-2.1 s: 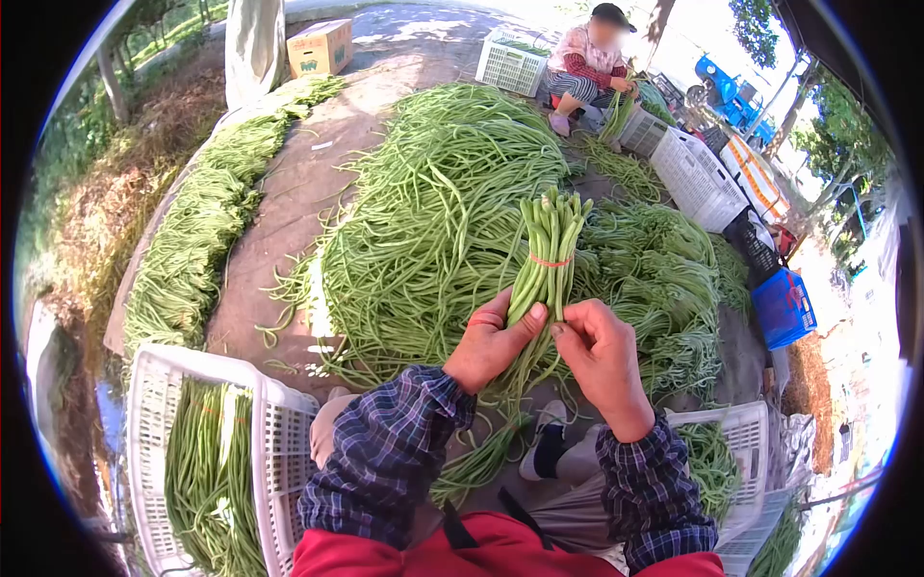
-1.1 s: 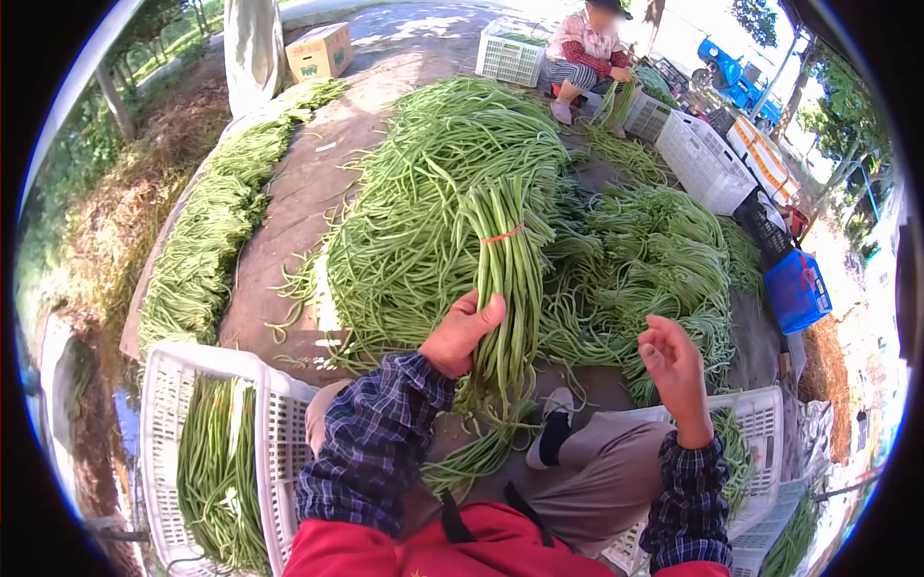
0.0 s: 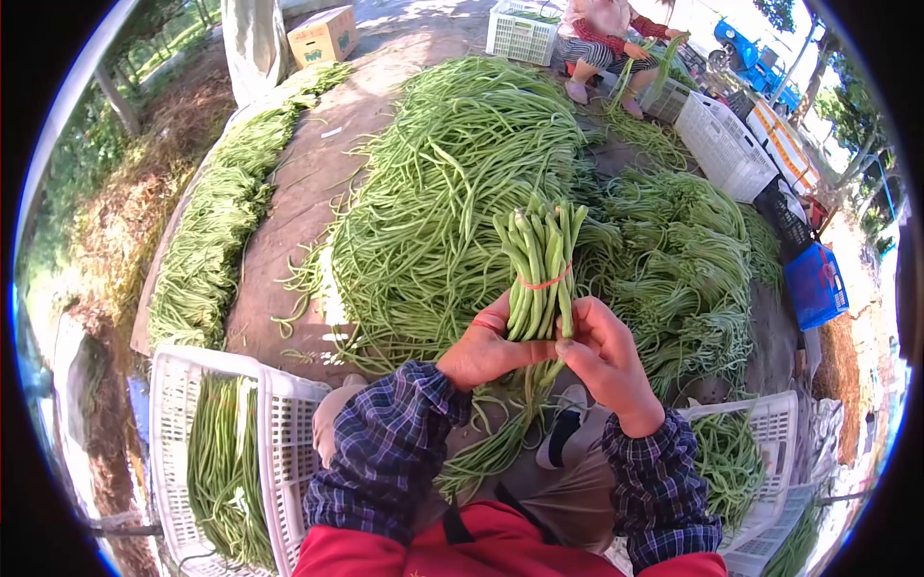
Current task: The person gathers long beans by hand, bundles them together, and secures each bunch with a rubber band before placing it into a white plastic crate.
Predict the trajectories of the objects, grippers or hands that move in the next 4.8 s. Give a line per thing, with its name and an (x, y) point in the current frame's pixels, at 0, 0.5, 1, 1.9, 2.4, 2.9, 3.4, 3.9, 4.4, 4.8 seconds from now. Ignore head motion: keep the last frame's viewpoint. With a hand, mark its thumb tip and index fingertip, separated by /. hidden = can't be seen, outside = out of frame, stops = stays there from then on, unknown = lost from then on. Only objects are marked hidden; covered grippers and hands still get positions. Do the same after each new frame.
bundle of long beans with red rubber band: (540, 314) (540, 307) (499, 290) (443, 286) (468, 301) (502, 288) (563, 330) (577, 287) (574, 312) (571, 302)
single long green bean: hidden hidden hidden (797, 377) (776, 470) hidden hidden hidden hidden hidden
left hand: (557, 348)/(556, 290) (561, 326)/(562, 283) (492, 267)/(511, 276) (404, 236)/(427, 227) (439, 249)/(455, 237) (474, 280)/(532, 269) (538, 327)/(560, 296) (583, 343)/(554, 261) (561, 329)/(576, 309) (565, 330)/(569, 299)
right hand: (563, 338)/(560, 320) (567, 310)/(571, 322) (541, 343)/(550, 347) (873, 369)/(865, 364) (843, 448)/(835, 446) (768, 348)/(762, 336) (581, 305)/(552, 244) (616, 235)/(590, 217) (621, 254)/(596, 223) (617, 253)/(592, 230)

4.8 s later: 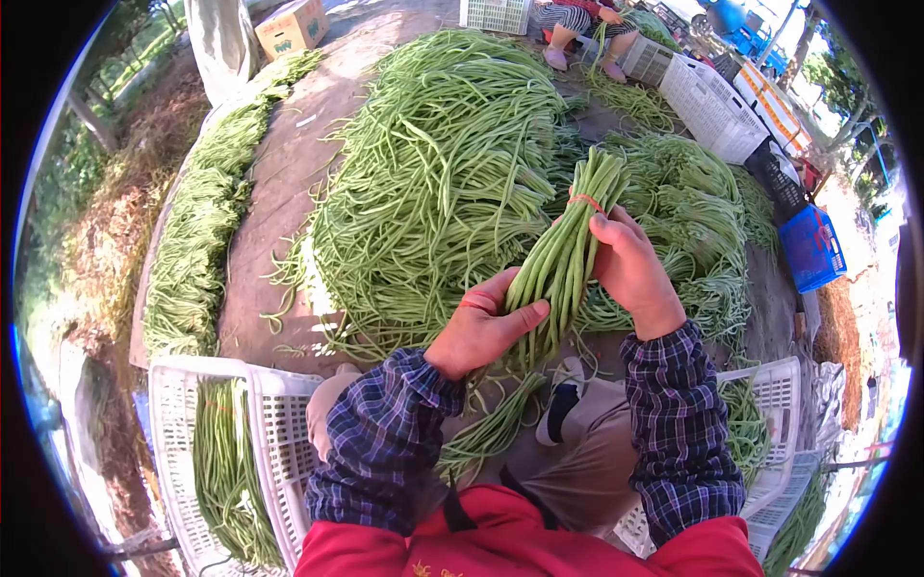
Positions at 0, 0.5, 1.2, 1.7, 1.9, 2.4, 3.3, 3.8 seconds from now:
bundle of long beans with red rubber band: (552, 277) (568, 284) (559, 270) (559, 271) (553, 278) (558, 281) (555, 297) (559, 301)
left hand: (546, 308)/(550, 273) (559, 323)/(562, 280) (540, 313)/(543, 281) (532, 310)/(535, 270) (525, 312)/(529, 270) (532, 317)/(533, 280) (552, 326)/(542, 302) (555, 336)/(559, 303)
right hand: (598, 220)/(570, 197) (590, 252)/(580, 201) (587, 239)/(561, 201) (575, 249)/(563, 199) (572, 248)/(556, 201) (569, 255)/(552, 213) (551, 273)/(540, 242) (547, 277)/(541, 249)

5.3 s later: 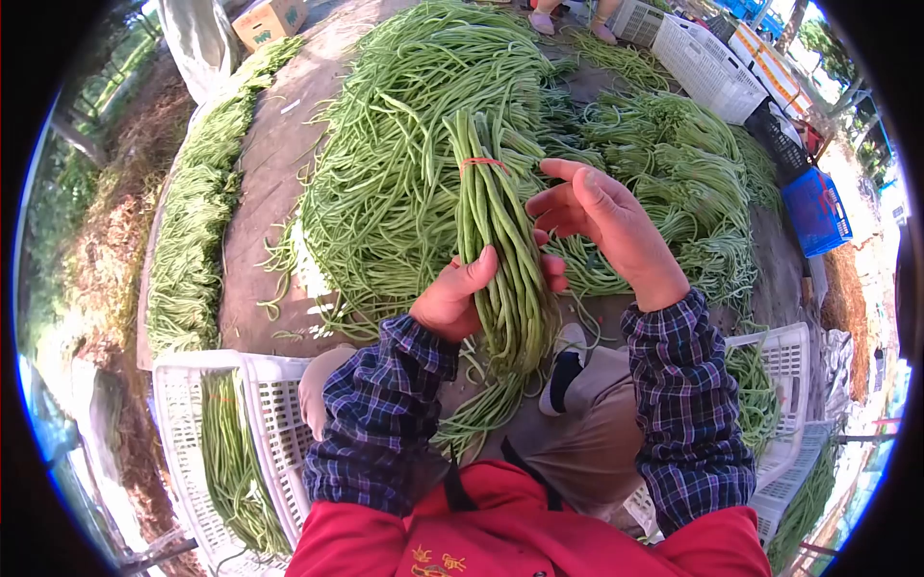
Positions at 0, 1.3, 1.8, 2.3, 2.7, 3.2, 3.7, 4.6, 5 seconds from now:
bundle of long beans with red rubber band: (502, 252) (500, 243) (505, 248) (502, 238) (497, 241) (485, 232) (501, 236) (475, 229) (507, 237)
left hand: (488, 247)/(543, 234) (502, 244)/(518, 226) (505, 245)/(522, 230) (515, 245)/(522, 230) (515, 244)/(523, 226) (502, 238)/(504, 223) (525, 254)/(522, 239) (500, 282)/(505, 245) (532, 290)/(521, 232)
right hand: (587, 169)/(545, 170) (519, 258)/(516, 202) (541, 252)/(522, 207) (532, 247)/(519, 199) (529, 248)/(520, 205) (514, 239)/(509, 219) (530, 256)/(531, 247) (536, 210)/(502, 186) (491, 253)/(487, 200)

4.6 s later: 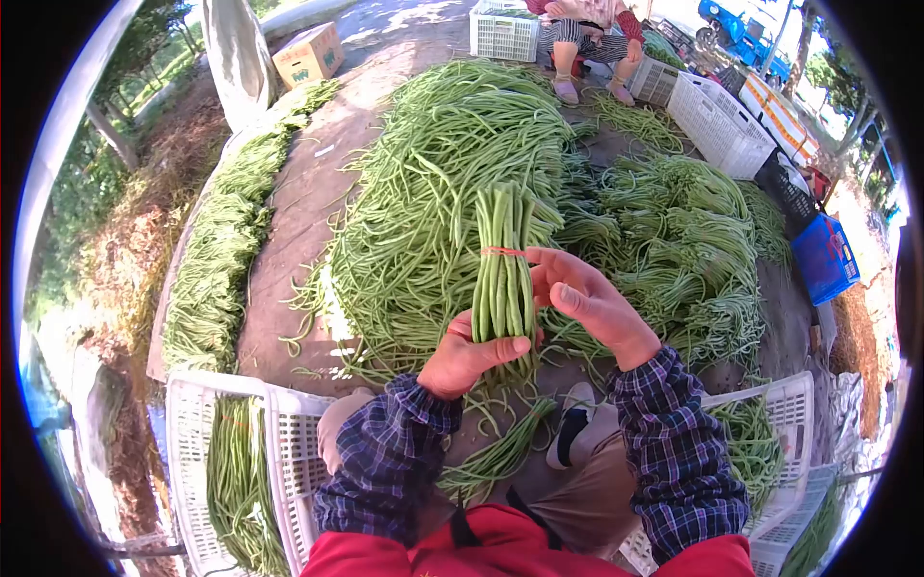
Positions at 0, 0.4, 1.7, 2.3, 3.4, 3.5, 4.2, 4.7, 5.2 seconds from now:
bundle of long beans with red rubber band: (504, 296) (529, 305) (497, 338) (492, 343) (470, 326) (469, 324) (452, 314) (463, 325) (463, 317)
left hand: (523, 342)/(528, 311) (548, 350)/(541, 299) (515, 358)/(514, 332) (511, 358)/(512, 330) (488, 351)/(494, 321) (484, 346)/(491, 316) (468, 323)/(464, 307) (451, 319)/(466, 310) (459, 309)/(449, 292)
right hand: (555, 283)/(527, 259) (517, 318)/(516, 273) (536, 296)/(550, 267) (506, 320)/(505, 292) (491, 349)/(500, 271) (484, 355)/(478, 288) (449, 387)/(450, 305) (467, 393)/(451, 331) (464, 379)/(467, 311)

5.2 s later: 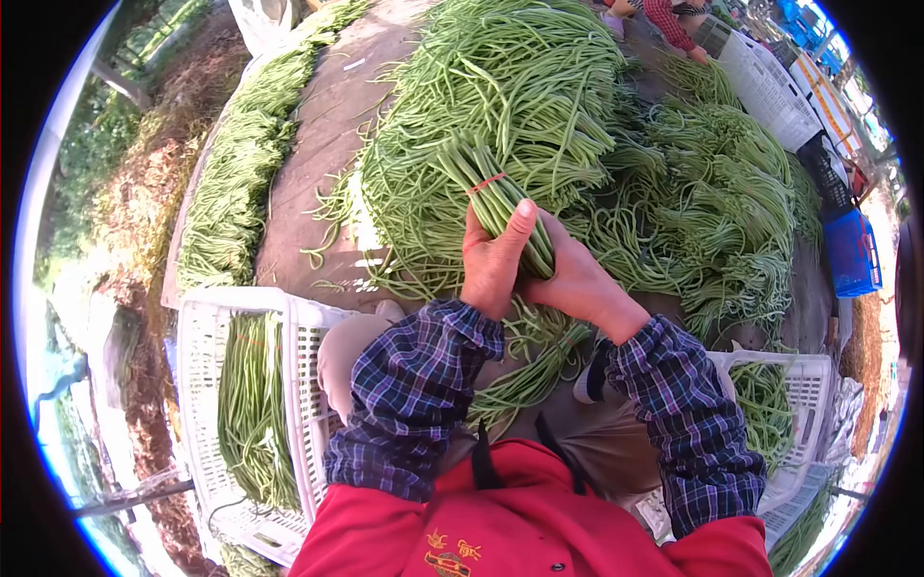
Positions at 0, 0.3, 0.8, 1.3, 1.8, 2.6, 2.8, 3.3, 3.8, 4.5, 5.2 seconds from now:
bundle of long beans with red rubber band: (513, 224) (523, 220) (224, 344) (171, 416) (258, 401) (260, 397) (259, 395) (259, 395) hidden hidden hidden
bundle of long beans with pale pink rubber band: hidden hidden hidden hidden hidden hidden hidden hidden (535, 263) (535, 263) (520, 248)
left hand: (525, 204)/(510, 188) (541, 211)/(520, 189) (107, 366)/(99, 329) (162, 417)/(142, 414) (259, 416)/(239, 397) (245, 392)/(236, 391) (258, 425)/(242, 426) (267, 434)/(240, 435) (226, 277)/(202, 233) (372, 240)/(359, 203) (354, 247)/(337, 213)
right hand: (519, 288)/(526, 212) (519, 278)/(544, 197) (492, 258)/(495, 184) (495, 270)/(493, 232) (499, 257)/(503, 235) (465, 249)/(468, 232) (467, 253)/(468, 235) (596, 194)/(590, 185) (602, 253)/(599, 259) (551, 245)/(551, 253) (535, 214)/(541, 213)

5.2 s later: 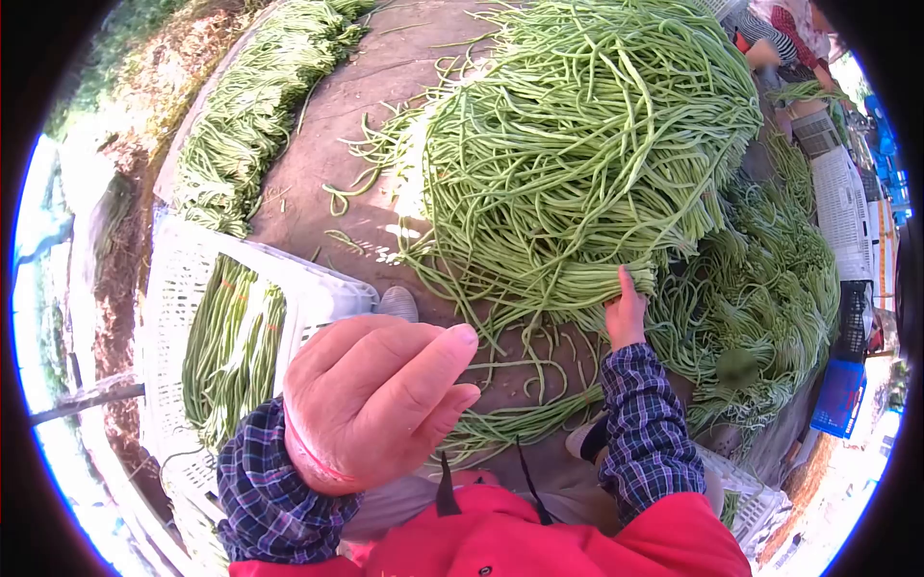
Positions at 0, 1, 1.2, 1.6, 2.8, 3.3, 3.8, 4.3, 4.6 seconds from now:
bundle of long beans with pale pink rubber band: (580, 284) (778, 489) (783, 425) (772, 393) (684, 290) (686, 316) (683, 308) (702, 319) (712, 325)
left hand: (470, 387)/(464, 331) (592, 524)/(595, 477) (608, 486)/(608, 392) (668, 530)/(780, 393) (692, 402)/(706, 335) (680, 431)/(704, 349) (687, 403)/(705, 336) (709, 437)/(736, 340) (714, 446)/(746, 363)

